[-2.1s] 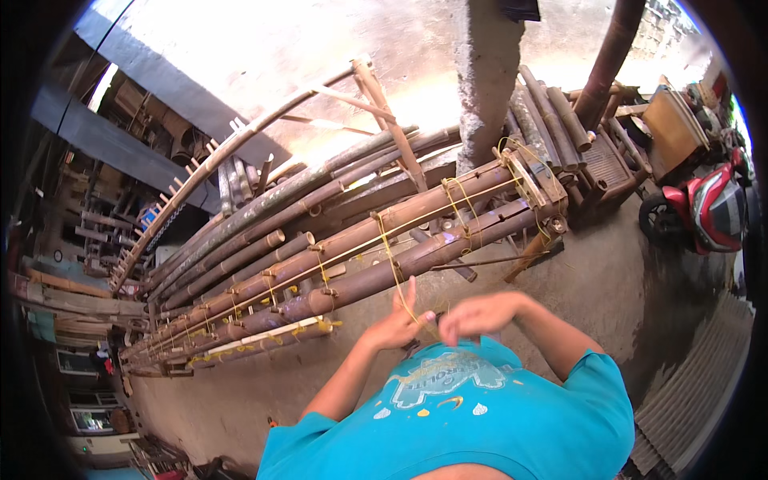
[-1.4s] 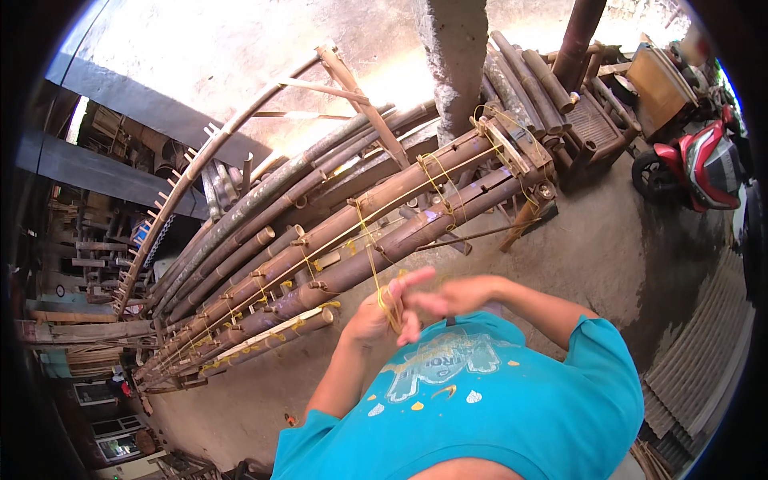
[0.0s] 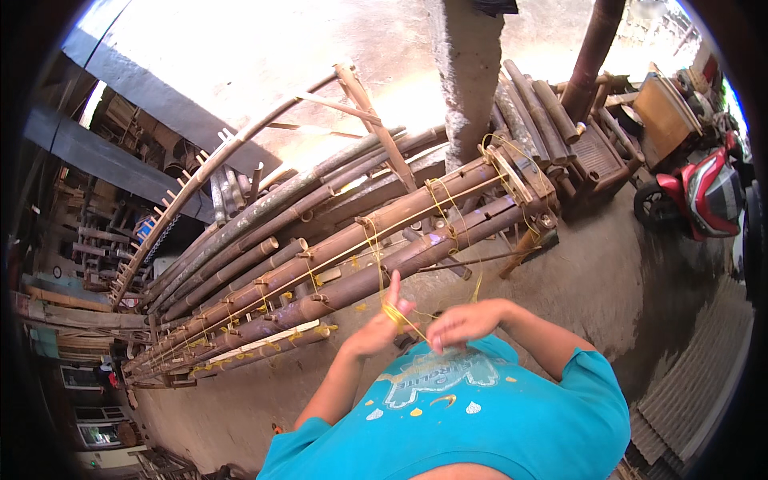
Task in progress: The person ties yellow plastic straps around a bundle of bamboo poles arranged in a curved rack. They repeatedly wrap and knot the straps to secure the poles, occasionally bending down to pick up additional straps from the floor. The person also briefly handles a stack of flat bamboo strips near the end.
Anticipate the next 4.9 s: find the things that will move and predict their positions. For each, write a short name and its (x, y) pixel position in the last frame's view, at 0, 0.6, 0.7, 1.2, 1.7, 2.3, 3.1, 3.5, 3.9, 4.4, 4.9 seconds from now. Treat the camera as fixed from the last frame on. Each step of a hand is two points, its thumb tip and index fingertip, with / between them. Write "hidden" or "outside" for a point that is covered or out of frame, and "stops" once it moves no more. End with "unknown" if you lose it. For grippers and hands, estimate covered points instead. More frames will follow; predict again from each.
yellow plastic strap: (394, 314) (388, 327) (390, 326) (386, 295) (372, 276) (372, 268) (391, 264) (401, 261) (397, 250) (393, 220) (389, 192)
left hand: (399, 299)/(399, 276) (395, 311)/(424, 327) (400, 311)/(423, 334) (387, 310)/(397, 317) (363, 290)/(376, 278) (374, 270)/(386, 272) (408, 280)/(411, 280) (396, 273)/(407, 277) (388, 266)/(388, 271) (414, 279)/(413, 294) (380, 207)/(383, 201)
right hand: (441, 291)/(440, 301) (413, 303)/(416, 309) (396, 305)/(400, 310) (383, 275)/(384, 280) (387, 288)/(394, 291) (458, 230)/(460, 228) (391, 275)/(383, 230) (409, 242)/(407, 251) (418, 252)/(387, 276) (398, 251)/(399, 261) (392, 252)/(403, 228)

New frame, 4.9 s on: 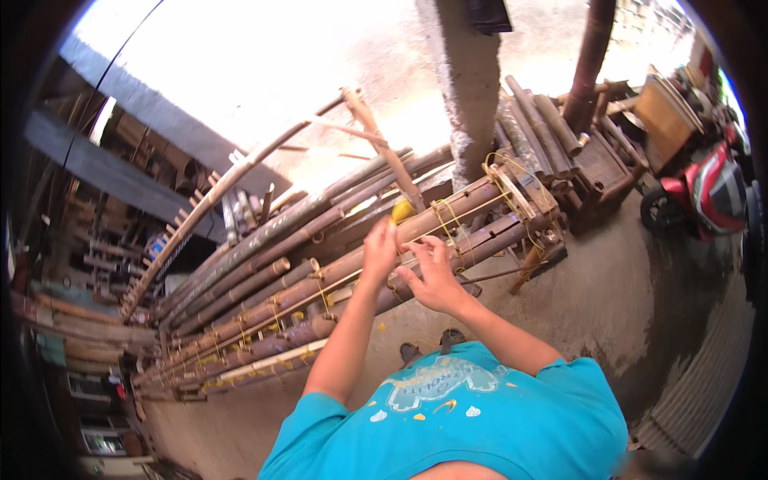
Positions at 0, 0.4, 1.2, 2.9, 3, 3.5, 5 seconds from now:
left hand: (392, 228)/(395, 221) (339, 326)/(335, 319) (426, 473)/(428, 469) outside outside (267, 445)/(270, 443) (289, 472)/(294, 471)
right hand: (403, 271)/(414, 248) (409, 327)/(414, 311) (424, 332)/(431, 334) (346, 399)/(350, 399) (335, 415)/(336, 418) (372, 453)/(369, 452) (367, 452)/(373, 452)

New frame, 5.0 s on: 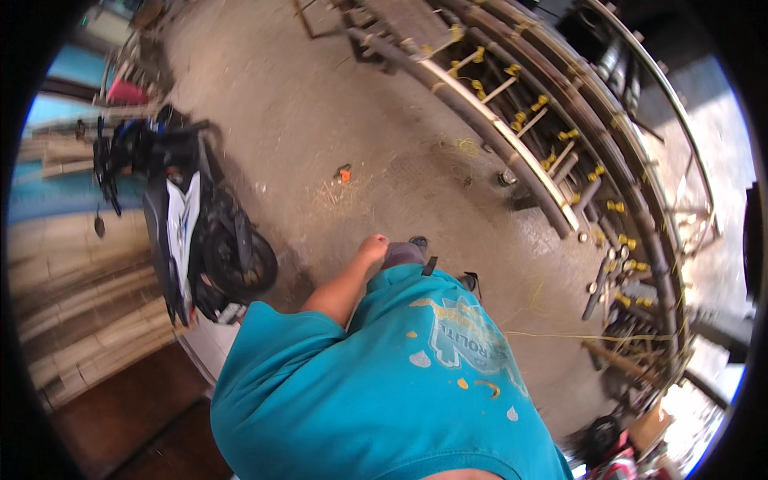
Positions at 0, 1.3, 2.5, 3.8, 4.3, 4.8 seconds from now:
thin bamboo sliver: hidden (329, 175) (323, 203) (315, 208) hidden hidden
thin bamboo sliver: hidden (318, 189) (318, 189) (322, 191) (327, 200) (319, 207)
left hand: (384, 240)/(384, 242) (341, 200)/(342, 202) (316, 204)/(321, 204) (313, 205)/(315, 207) (318, 217)/(321, 218) (328, 213)/(334, 214)
right hand: (491, 326)/(487, 328) (334, 177)/(334, 176) (327, 201)/(327, 201) (330, 199)/(328, 197) (336, 206)/(335, 204) (328, 207)/(332, 209)

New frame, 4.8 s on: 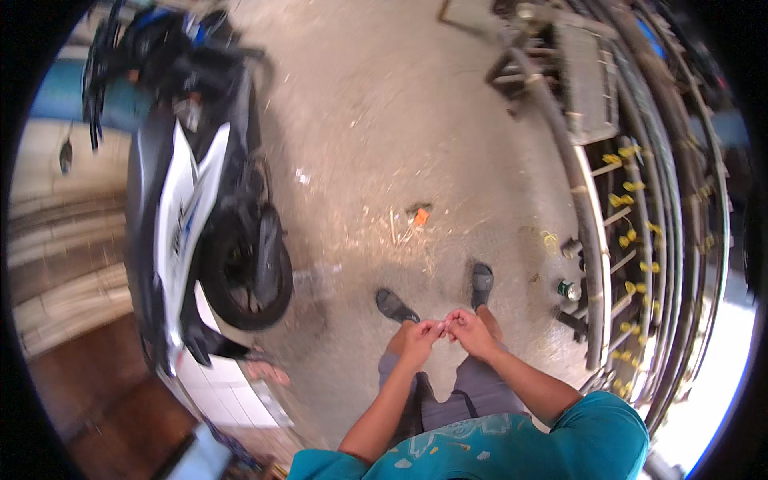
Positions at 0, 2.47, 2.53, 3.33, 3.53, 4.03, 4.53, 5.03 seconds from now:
left hand: (440, 324)/(444, 326) (596, 440)/(593, 437) (591, 446)/(588, 443) (586, 459)/(584, 452) (587, 460)/(584, 454) outside outside outside
right hand: (448, 322)/(448, 323) outside outside (616, 474)/(617, 474) (613, 472)/(613, 473) outside outside outside

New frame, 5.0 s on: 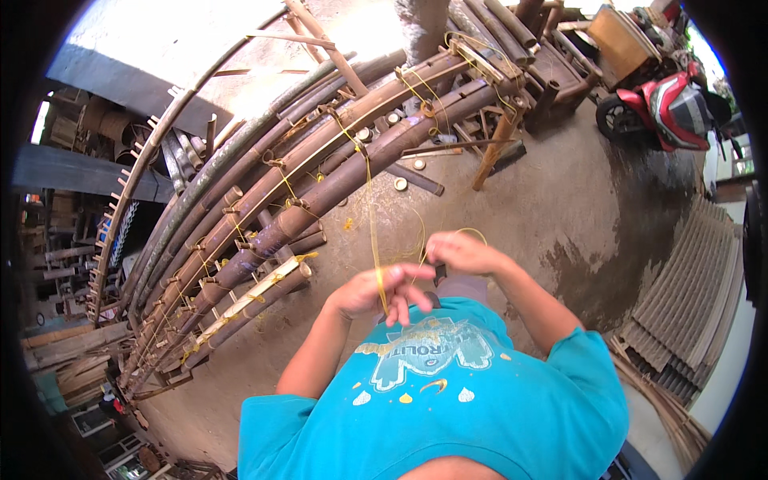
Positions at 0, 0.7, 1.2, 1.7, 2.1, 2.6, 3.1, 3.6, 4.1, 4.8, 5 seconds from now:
yellow plastic strap: (382, 286) (359, 265) (370, 277) (363, 290) (359, 274) (345, 294) (339, 218) (345, 207) (350, 210) (356, 209) (357, 208)
left hand: (396, 270)/(410, 252) (372, 255)/(392, 234) (379, 264)/(385, 249) (370, 274)/(402, 290) (339, 261)/(362, 273) (340, 276)/(348, 287) (346, 228)/(360, 224) (345, 206)/(355, 208) (350, 208)/(359, 208) (356, 207)/(366, 209) (357, 206)/(368, 208)
right hand: (432, 256)/(434, 268) (418, 284)/(418, 291) (420, 256)/(423, 272) (384, 276)/(386, 271) (363, 246)/(372, 247) (358, 279)/(349, 273) (356, 239)/(360, 246) (436, 115)/(441, 113) (437, 111)/(439, 112) (434, 102)/(435, 100) (435, 103)/(435, 100)

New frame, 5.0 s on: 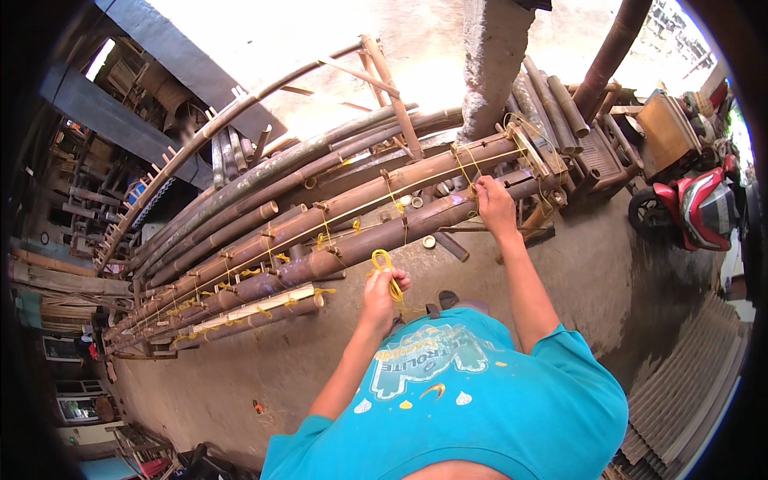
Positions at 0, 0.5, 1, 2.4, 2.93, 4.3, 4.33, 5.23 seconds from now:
yellow plastic strap: (386, 271) (388, 262) (397, 262) (406, 240) (447, 259) hidden hidden hidden
yellow plastic strap: (467, 167) (467, 167) (467, 167) (467, 167) (471, 172) (475, 250) (470, 258) (459, 250)
left hand: (386, 270)/(396, 273) (392, 268)/(403, 264) (414, 266)/(417, 265) (403, 264)/(409, 276) (439, 278)/(439, 263) (492, 244)/(498, 247) (494, 240)/(502, 244) (483, 223)/(496, 235)
right hand: (481, 187)/(482, 184) (443, 226)/(446, 223) (404, 281)/(383, 259) (417, 252)/(403, 272) (485, 188)/(493, 177) (502, 275)/(496, 281) (499, 277)/(494, 283) (502, 259)/(499, 269)

